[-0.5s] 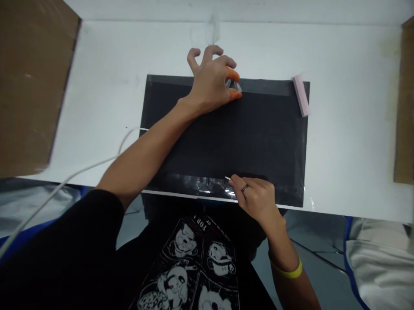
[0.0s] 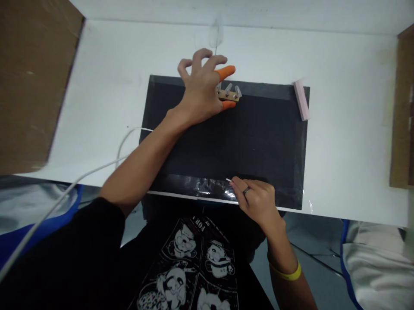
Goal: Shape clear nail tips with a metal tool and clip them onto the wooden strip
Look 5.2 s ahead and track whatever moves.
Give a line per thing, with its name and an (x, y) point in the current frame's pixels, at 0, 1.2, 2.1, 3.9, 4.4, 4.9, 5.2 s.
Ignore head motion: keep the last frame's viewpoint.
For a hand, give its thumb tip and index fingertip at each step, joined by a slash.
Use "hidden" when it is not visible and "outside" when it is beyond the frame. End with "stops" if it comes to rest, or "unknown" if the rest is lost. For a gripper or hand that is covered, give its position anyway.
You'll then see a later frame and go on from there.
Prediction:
wooden strip with nail tips: (228, 96) (220, 91) (218, 91) (223, 103) stops
small white nail tip: (229, 180) hidden (242, 152) hidden (213, 162) hidden hidden
left hand: (232, 107)/(236, 77) (204, 99)/(201, 95) (203, 98)/(204, 98) (202, 103)/(202, 93) unknown
right hand: (231, 187)/(233, 182) (241, 153)/(248, 145) (245, 164)/(250, 155) (206, 169)/(210, 158) (214, 170)/(220, 162) (247, 129)/(250, 119) (234, 86)/(238, 73)

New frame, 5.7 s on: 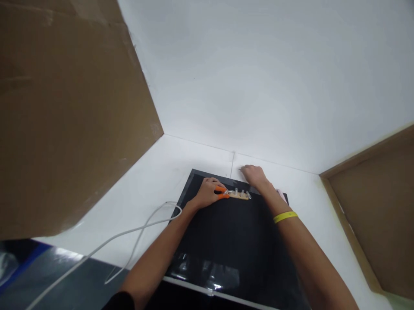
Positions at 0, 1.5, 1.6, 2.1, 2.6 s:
pink buffer block: (282, 196) (282, 196) (282, 196) (280, 196) (296, 198)
right hand: (241, 178)/(243, 171) (229, 183)/(230, 179) (231, 182)/(232, 177) (277, 206)/(275, 197) (294, 198)/(295, 192)

